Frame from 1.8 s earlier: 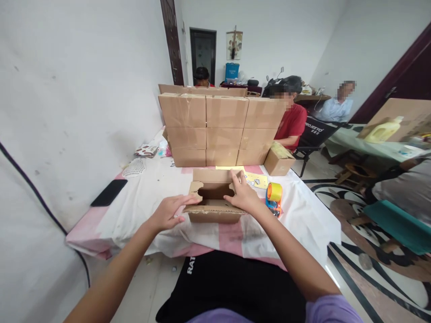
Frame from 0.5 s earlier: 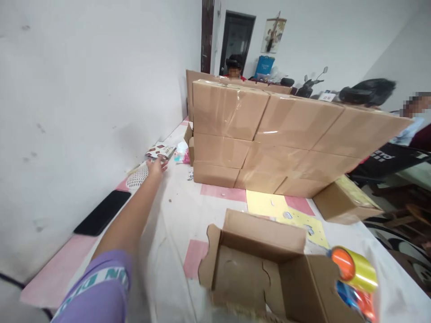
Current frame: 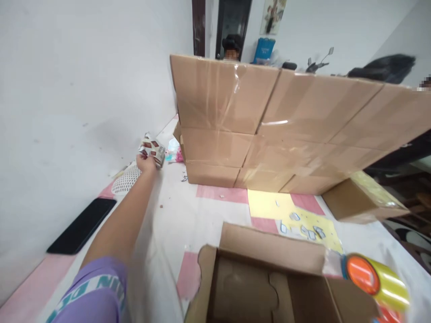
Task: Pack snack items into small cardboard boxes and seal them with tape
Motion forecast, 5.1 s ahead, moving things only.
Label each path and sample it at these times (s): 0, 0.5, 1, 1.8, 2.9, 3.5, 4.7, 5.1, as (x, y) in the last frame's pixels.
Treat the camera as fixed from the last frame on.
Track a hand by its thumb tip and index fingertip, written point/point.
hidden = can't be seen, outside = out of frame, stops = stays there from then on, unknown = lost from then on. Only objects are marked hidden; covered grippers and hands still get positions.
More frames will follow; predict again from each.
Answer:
small cardboard box with taped flaps: (269, 287) (250, 268) (254, 278) (268, 296) (269, 311) (266, 293) (282, 299) (288, 307)
white and brown snack packet: (152, 151) (289, 264) outside outside hidden hidden hidden hidden
orange and blue tape dispenser with yellow roll: (374, 287) (374, 287) (374, 287) (374, 287) (374, 287) (374, 287) hidden (375, 299)
left hand: (156, 146)/(155, 144) (258, 314)/(220, 232) (270, 319)/(270, 308) (264, 311)/(264, 282) (233, 312)/(213, 264) outside/(281, 293) outside/(290, 294) outside/(320, 292)

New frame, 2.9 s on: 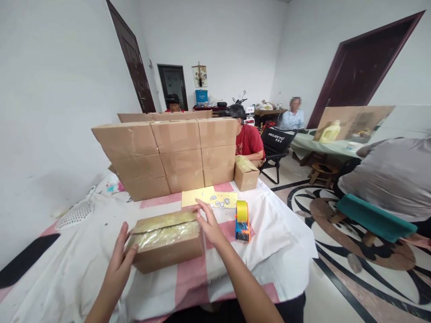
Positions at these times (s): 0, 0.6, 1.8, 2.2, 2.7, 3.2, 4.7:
small cardboard box with taped flaps: (167, 240) (169, 234) (175, 230) (173, 229) (175, 228) stops
left hand: (136, 240)/(126, 222) (172, 244)/(170, 226) (167, 243)/(169, 221) (185, 234)/(187, 215) (185, 235)/(188, 216) (174, 231)/(174, 219) (160, 236)/(160, 223)
right hand: (195, 214)/(193, 201) (211, 219)/(209, 202) unknown

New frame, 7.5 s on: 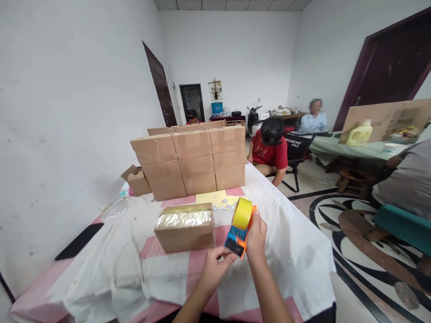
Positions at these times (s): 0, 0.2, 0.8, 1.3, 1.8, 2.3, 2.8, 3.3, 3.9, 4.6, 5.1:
orange and blue tape dispenser with yellow roll: (240, 227) (241, 228) (246, 226) (244, 228) (243, 229) (243, 230) (252, 223) (246, 224) (237, 227) (249, 218) (244, 217)
strip of clear tape: hidden hidden hidden hidden hidden hidden (238, 252) (233, 259) (226, 260) (227, 247) (227, 247)
left hand: (236, 255)/(234, 262) (237, 254)/(234, 261) (236, 246)/(240, 263) (239, 254)/(239, 266) (238, 256)/(234, 270) (239, 257)/(234, 269) (238, 254)/(235, 268) (237, 253)/(236, 264) (229, 252)/(228, 264) stops
right hand: (255, 212)/(246, 218) (256, 212)/(247, 219) (261, 209)/(252, 214) (258, 210)/(250, 216) (258, 211)/(249, 213) (259, 211)/(252, 218) (267, 212)/(257, 223) (265, 212)/(254, 218) (254, 211)/(245, 216) (257, 215)/(252, 227) (254, 215)/(248, 226)

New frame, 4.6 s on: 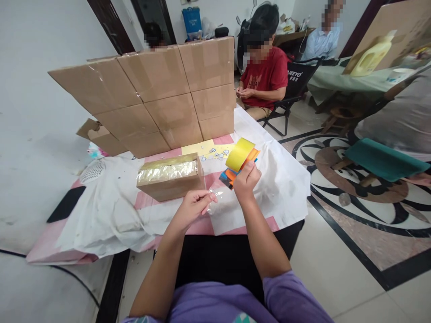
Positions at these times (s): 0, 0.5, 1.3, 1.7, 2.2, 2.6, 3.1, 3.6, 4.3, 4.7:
strip of clear tape: (217, 192) (217, 192) (212, 198) (208, 185) (200, 170) (192, 176) (186, 168) (174, 162) (169, 160) (165, 163)
left hand: (216, 194)/(217, 204) (218, 195)/(218, 205) (212, 192)/(213, 199) (204, 190)/(206, 190) (189, 197)/(186, 179) (193, 197)/(183, 176) (175, 172)/(171, 160) (177, 170)/(179, 166) (165, 170)/(170, 164) (158, 168)/(162, 160)
right hand: (249, 159)/(243, 171) (245, 159)/(238, 171) (258, 155)/(248, 158) (252, 153)/(243, 158) (213, 164)/(211, 169) (197, 181)/(199, 188) (189, 165)/(192, 172) (165, 154)/(177, 159) (164, 153)/(172, 156) (163, 160)/(171, 162)

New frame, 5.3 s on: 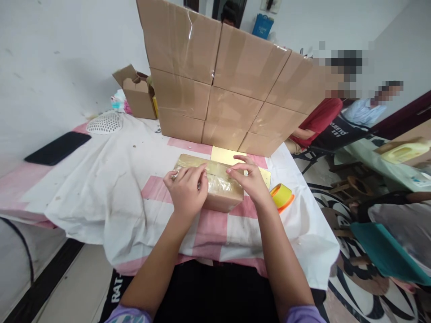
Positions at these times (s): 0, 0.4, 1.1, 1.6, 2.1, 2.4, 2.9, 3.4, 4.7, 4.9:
small cardboard box with taped flaps: (207, 183) (208, 181) (206, 181) (210, 182) (216, 179) (325, 143) (297, 159) (291, 150) stops
left hand: (202, 174)/(208, 165) (214, 189)/(219, 181) (221, 196)/(221, 183) (217, 196)/(221, 183) (216, 196)/(221, 185) (226, 205)/(229, 194) (223, 212)/(229, 203) (165, 158)/(164, 158) unknown
right hand: (225, 170)/(227, 172) (224, 170)/(226, 172) (237, 176)/(236, 169) (231, 221)/(243, 176) (238, 220)/(256, 179) (328, 178)/(373, 168) (294, 168)/(311, 165) (286, 182)/(289, 180) (289, 182)/(287, 182) (295, 179)/(292, 178)

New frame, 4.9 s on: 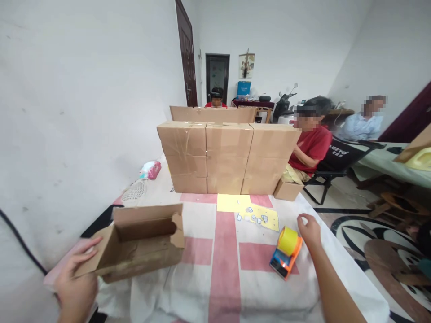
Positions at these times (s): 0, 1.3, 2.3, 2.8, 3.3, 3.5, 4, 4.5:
pink and white soft pack: (150, 170) (150, 170) (148, 169) (151, 165) (152, 183) (159, 194) (203, 229) (203, 234)
right hand: (299, 217)/(297, 216) (251, 246)/(247, 246) unknown

